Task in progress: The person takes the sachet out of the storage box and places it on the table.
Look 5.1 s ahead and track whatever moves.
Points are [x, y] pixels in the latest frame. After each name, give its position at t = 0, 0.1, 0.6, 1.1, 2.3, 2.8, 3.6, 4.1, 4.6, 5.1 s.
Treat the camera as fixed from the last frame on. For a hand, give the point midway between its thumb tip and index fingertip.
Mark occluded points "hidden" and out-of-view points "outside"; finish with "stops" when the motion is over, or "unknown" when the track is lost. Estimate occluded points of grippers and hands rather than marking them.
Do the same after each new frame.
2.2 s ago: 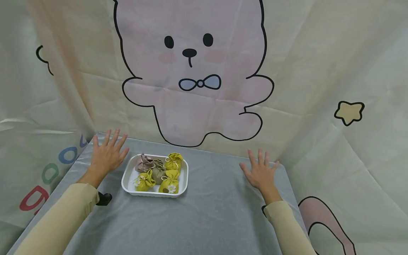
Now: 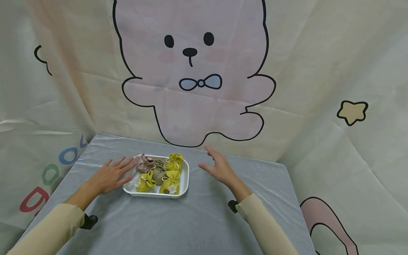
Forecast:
right hand: [204, 155] [202, 156] [192, 159] [183, 166] [174, 173] [171, 176] [168, 181] [168, 181] [167, 181] [169, 175]

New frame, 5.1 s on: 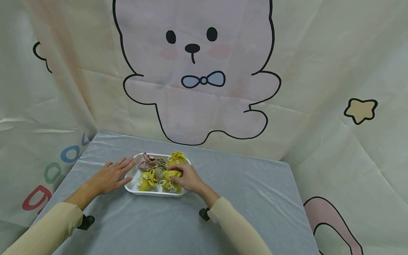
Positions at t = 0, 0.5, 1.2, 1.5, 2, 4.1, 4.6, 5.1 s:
yellow drawstring sachet: [171, 181] [182, 170] [208, 171] [213, 171] stops
right hand: [171, 175] [182, 164] [211, 164] [217, 165] [222, 166] [179, 153] [179, 158] [179, 156]

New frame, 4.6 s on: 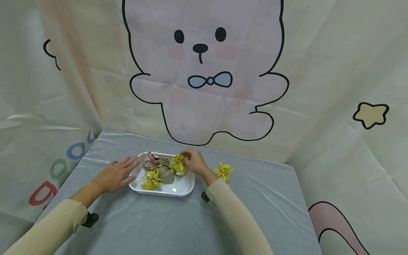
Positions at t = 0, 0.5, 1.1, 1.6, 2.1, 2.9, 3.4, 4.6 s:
yellow drawstring sachet: [179, 165] [179, 165] [180, 161] [189, 154] [200, 152] [205, 162] [203, 165] [203, 166]
right hand: [183, 158] [183, 157] [185, 152] [195, 144] [206, 143] [211, 154] [208, 158] [194, 150]

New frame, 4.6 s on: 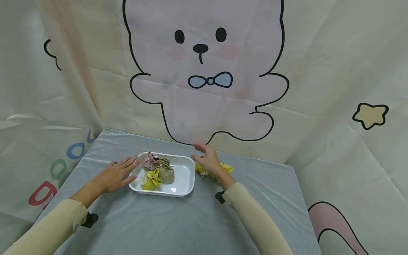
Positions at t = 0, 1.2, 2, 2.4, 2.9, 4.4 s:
olive-gray drawstring sachet: [167, 173] [167, 173] [167, 173] [166, 173] [167, 171] [179, 165]
right hand: [194, 150] [168, 160] [166, 163] [167, 163] [168, 161] [184, 156]

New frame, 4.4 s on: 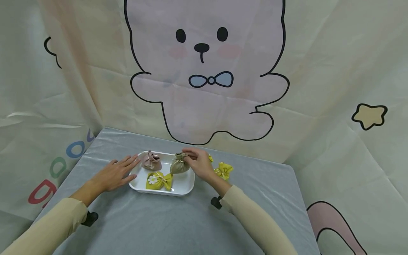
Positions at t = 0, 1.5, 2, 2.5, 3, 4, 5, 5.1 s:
olive-gray drawstring sachet: [180, 164] [205, 175] [205, 181] [204, 182] [204, 182] [208, 180] stops
right hand: [184, 155] [213, 167] [213, 172] [211, 175] [208, 174] [180, 170] [170, 176] [170, 177]

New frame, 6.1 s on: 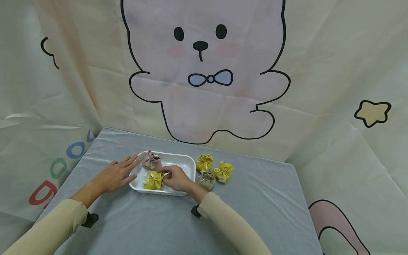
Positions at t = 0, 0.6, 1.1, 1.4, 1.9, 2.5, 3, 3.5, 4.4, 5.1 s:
yellow drawstring sachet: [153, 181] [150, 180] [152, 181] [154, 181] [158, 176] [171, 172] [188, 165] [210, 161] [233, 174] [227, 185]
right hand: [162, 178] [155, 178] [155, 177] [156, 176] [162, 169] [177, 163] [197, 157] [222, 153] [244, 167] [237, 178]

